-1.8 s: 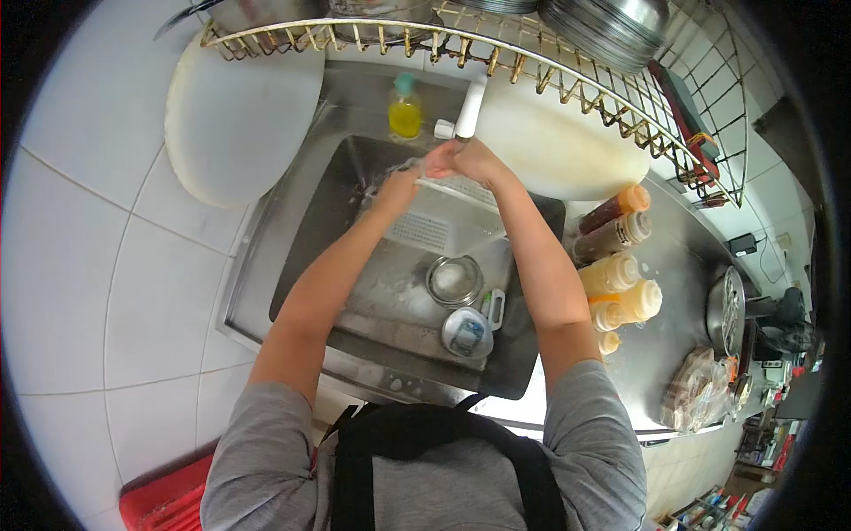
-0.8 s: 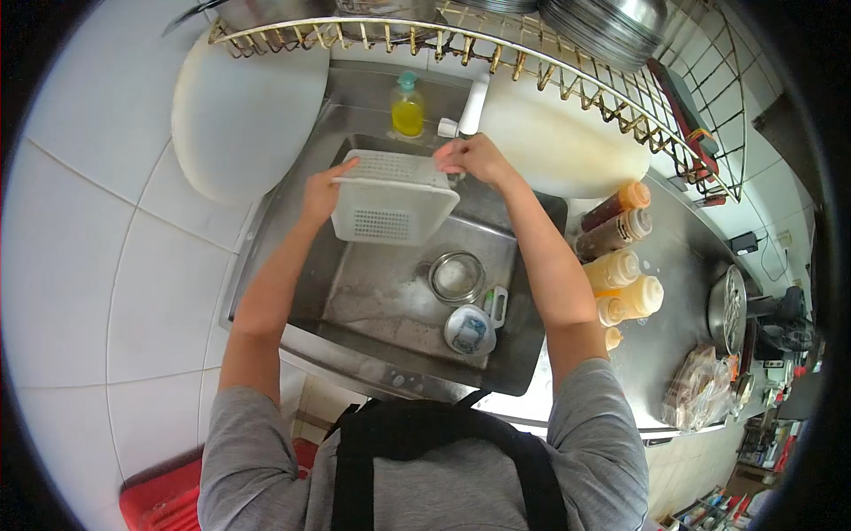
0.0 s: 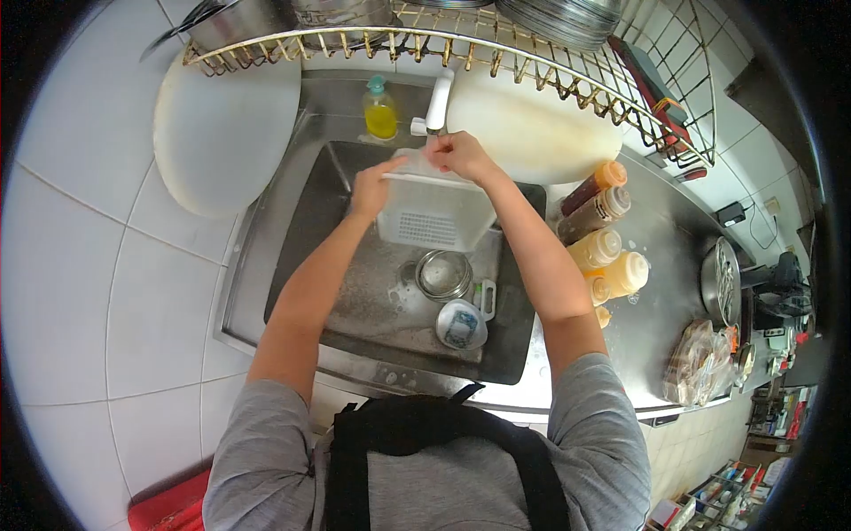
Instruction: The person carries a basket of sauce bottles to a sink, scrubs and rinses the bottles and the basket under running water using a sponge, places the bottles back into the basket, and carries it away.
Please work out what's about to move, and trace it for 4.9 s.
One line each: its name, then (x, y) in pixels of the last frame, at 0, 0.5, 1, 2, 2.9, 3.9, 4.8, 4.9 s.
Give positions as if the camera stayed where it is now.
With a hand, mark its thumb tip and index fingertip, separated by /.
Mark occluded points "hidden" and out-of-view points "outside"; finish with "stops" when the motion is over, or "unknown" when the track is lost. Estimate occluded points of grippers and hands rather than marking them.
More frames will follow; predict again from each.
white perforated plastic basket: (433, 203) (377, 209) (411, 214) (491, 354) (622, 416) (636, 384) stops
small squeeze bottle of dark sauce: hidden hidden hidden (601, 370) (570, 359) (435, 194) stops
left hand: (387, 177)/(401, 161) (324, 192)/(331, 174) (374, 186)/(384, 169) (398, 289)/(431, 275) (562, 360)/(569, 324) (426, 160)/(417, 141) (427, 147)/(420, 136) (432, 150)/(423, 138)
right hand: (434, 160)/(430, 159) (418, 139)/(415, 134) (414, 137)/(406, 134) (562, 404)/(559, 362) (593, 475)/(595, 471) (433, 149)/(428, 145) (430, 184)/(426, 191) (429, 187)/(431, 191)

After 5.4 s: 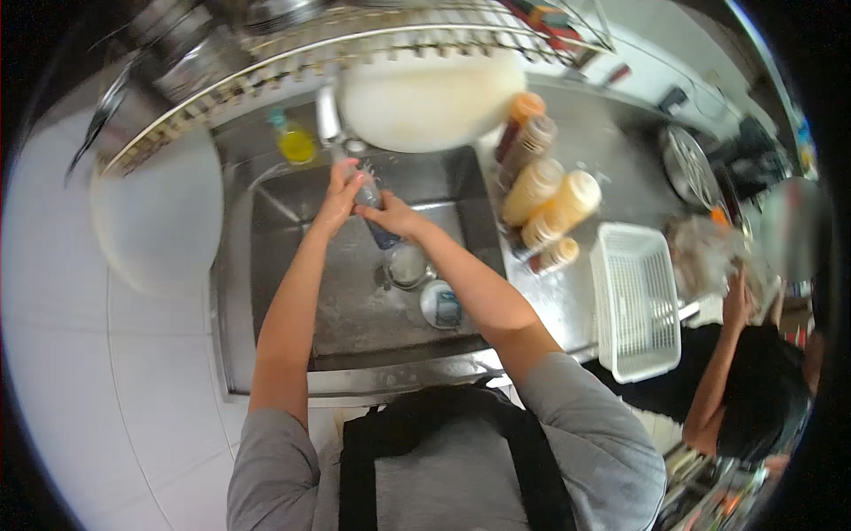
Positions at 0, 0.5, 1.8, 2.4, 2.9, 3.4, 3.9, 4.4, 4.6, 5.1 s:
small squeeze bottle of dark sauce: (374, 210) (635, 268) (646, 253) stops
medium squeeze bottle of dark sauce: (543, 230) (543, 230) (364, 194) (358, 185) (359, 197) (404, 237) (402, 233) (398, 225) (409, 222) (414, 247)
translucent nozzle cap: (554, 220) (554, 220) (337, 157) (336, 149) (338, 157) (392, 197) (386, 194) (374, 197) (388, 197) (367, 184)
left hand: (362, 176)/(358, 164) (549, 251)/(551, 207) (346, 166)/(328, 150) (333, 138)/(324, 140) (346, 152)/(335, 149) (408, 196)/(395, 160) (369, 191)/(361, 172) (397, 186)/(379, 185) (405, 183)/(386, 184) (381, 172)/(373, 180)
right hand: (357, 211)/(374, 202) (619, 275)/(631, 264) (387, 185)/(370, 212) (379, 180)/(365, 195) (379, 195)/(364, 208) (392, 240)/(387, 229) (387, 244)/(389, 230) (386, 242)/(406, 218) (398, 237)/(425, 209) (400, 265)/(423, 237)

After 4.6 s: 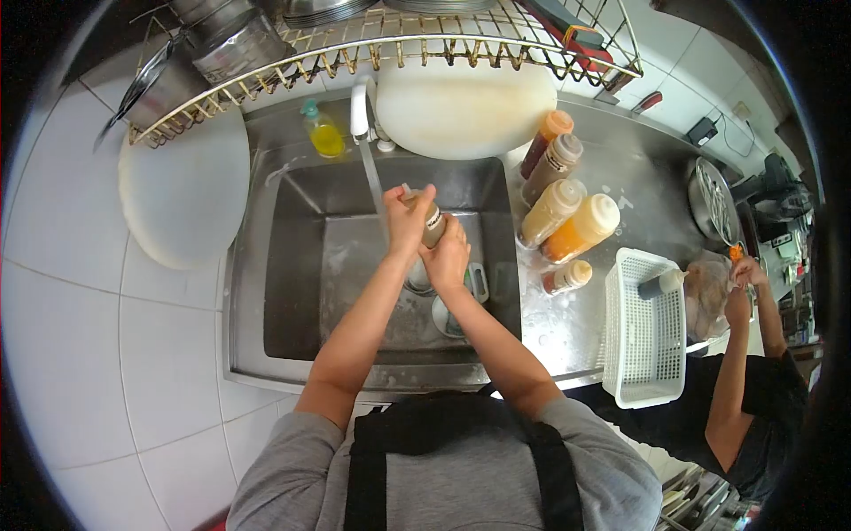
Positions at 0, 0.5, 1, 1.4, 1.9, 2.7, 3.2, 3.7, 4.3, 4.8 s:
medium squeeze bottle of dark sauce: (429, 227) (432, 252) (437, 262) (444, 269) (446, 272) (482, 309) (450, 288) (372, 206) (426, 243) (662, 295)
translucent nozzle cap: (411, 199) (392, 184) (383, 180) (392, 178) (429, 251) (487, 255) (433, 246) (341, 166) (422, 203) (686, 278)
left hand: (429, 188)/(410, 187) (407, 174)/(398, 181) (372, 167)/(388, 175) (382, 167)/(394, 174) (433, 258)/(435, 237) (464, 245)/(479, 206) (455, 255)/(455, 233) (357, 165)/(339, 154) (438, 210)/(425, 186) (581, 287)/(586, 255)
right hand: (417, 240)/(446, 216) (416, 268)/(441, 243) (423, 282)/(446, 257) (427, 287)/(450, 262) (429, 291)/(452, 266) (485, 328)/(451, 306) (433, 311)/(438, 274) (377, 173)/(385, 159) (412, 253)/(438, 222) (650, 293)/(675, 292)

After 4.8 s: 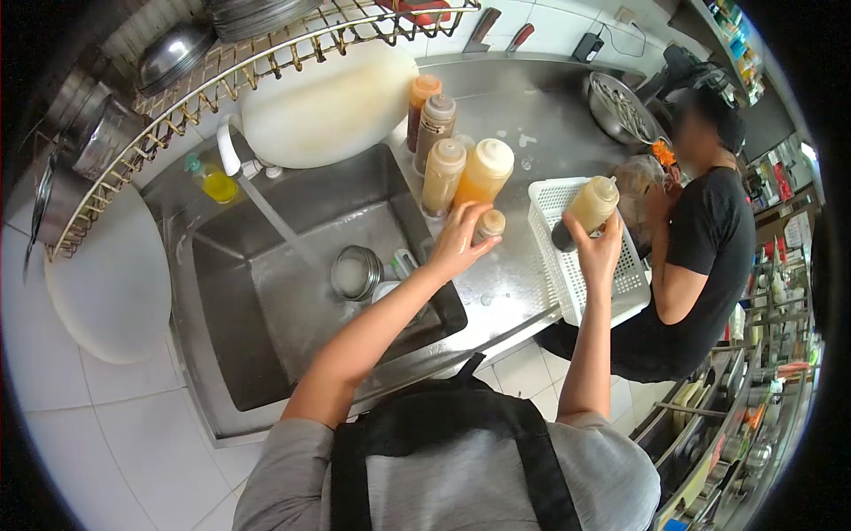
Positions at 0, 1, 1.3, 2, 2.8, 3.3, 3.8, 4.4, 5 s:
medium squeeze bottle of dark sauce: (585, 214) (563, 194) stops
small squeeze bottle of reddish sauce: (487, 228) (284, 221) (276, 215) (276, 221) (589, 217) (573, 206) (560, 213) stops
tall squeeze bottle of beige sauce: (443, 177) (443, 177) (443, 177) (443, 177) (453, 176) (315, 222) (293, 217) (286, 219) (267, 207)
translucent nozzle cap: (449, 153) (449, 153) (449, 153) (449, 153) (454, 165) (275, 199) (254, 189) (251, 186) (221, 186)
left hand: (496, 237)/(489, 204) (263, 206)/(249, 191) (255, 188)/(250, 179) (254, 186)/(256, 178) (460, 188)/(444, 147) (289, 198)/(260, 189) (258, 190)/(246, 183) (255, 168)/(244, 179) (229, 173)/(212, 180)
right hand: (570, 216)/(598, 206) (436, 231)/(450, 211) (260, 188)/(260, 183) (264, 207)/(269, 177) (578, 214)/(601, 201) (557, 212)/(587, 200) (287, 208)/(302, 202) (279, 197)/(284, 222) (291, 192)/(274, 213)

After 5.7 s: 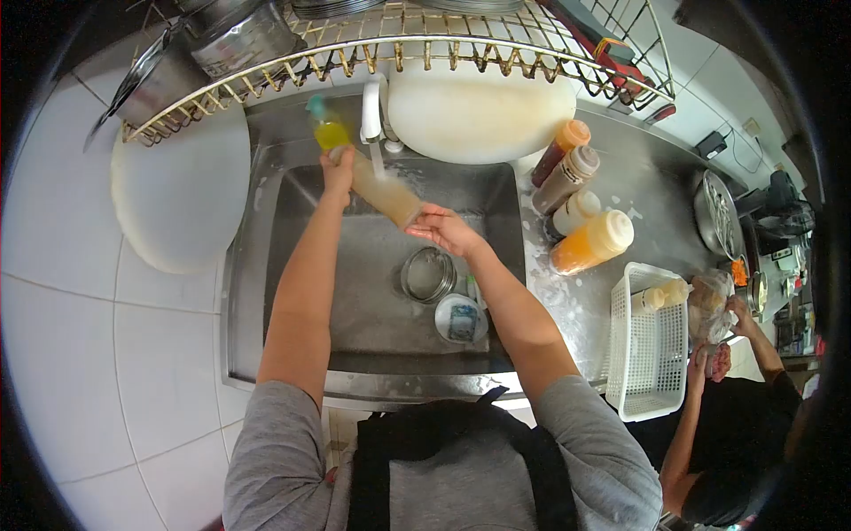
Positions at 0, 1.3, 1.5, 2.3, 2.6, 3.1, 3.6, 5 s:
tall squeeze bottle of beige sauce: (379, 189) (445, 264) (468, 253) (468, 251) (479, 251) (479, 266) (480, 271) (499, 309)
translucent nozzle cap: (338, 157) (422, 224) (446, 211) (429, 233) (384, 198) (381, 198) (384, 193) (483, 258)
left hand: (351, 147)/(334, 148) (391, 201)/(405, 208) (399, 207)/(412, 203) (443, 233)/(445, 224) (370, 180)/(393, 193) (368, 194)/(384, 188) (377, 187)/(398, 186) (507, 247)/(485, 246)
right hand: (420, 219)/(407, 208) (430, 275)/(440, 247) (452, 260)/(471, 236) (465, 271)/(473, 234) (472, 268)/(486, 233) (466, 284)/(488, 251) (466, 288)/(488, 256) (479, 324)/(513, 289)

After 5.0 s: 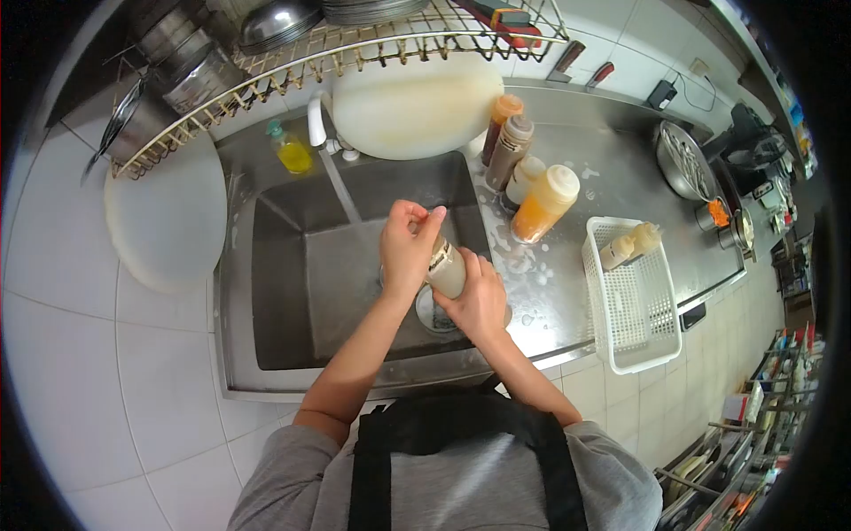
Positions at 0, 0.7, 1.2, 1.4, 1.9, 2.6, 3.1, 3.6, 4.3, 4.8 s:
tall squeeze bottle of beige sauce: (451, 272) (494, 261) (545, 270) (580, 311) (676, 264) (662, 256) stops
large squeeze bottle of orange sauce: (544, 203) (544, 203) (544, 203) (544, 203) (550, 200) (394, 219) (345, 196) (358, 199) (573, 223) (639, 273)
translucent nozzle cap: (424, 226) (476, 216) (537, 225) (592, 253) (695, 247) (678, 244) stops
left hand: (443, 211)/(423, 215) (500, 204)/(488, 198) (567, 233)/(549, 206) (614, 273)/(626, 232) (580, 220)/(571, 171) (395, 188)/(359, 168) (319, 165)/(297, 160) (328, 167)/(310, 154) (586, 227)/(591, 163) (551, 197)/(544, 165)
right hand: (435, 290)/(462, 252) (478, 282)/(503, 249) (531, 289)/(555, 260) (573, 324)/(554, 290) (666, 256)/(687, 256) (674, 244)/(712, 240) (604, 213)/(618, 187) (544, 228)/(548, 209) (556, 248)/(611, 222) (628, 268)/(657, 276)

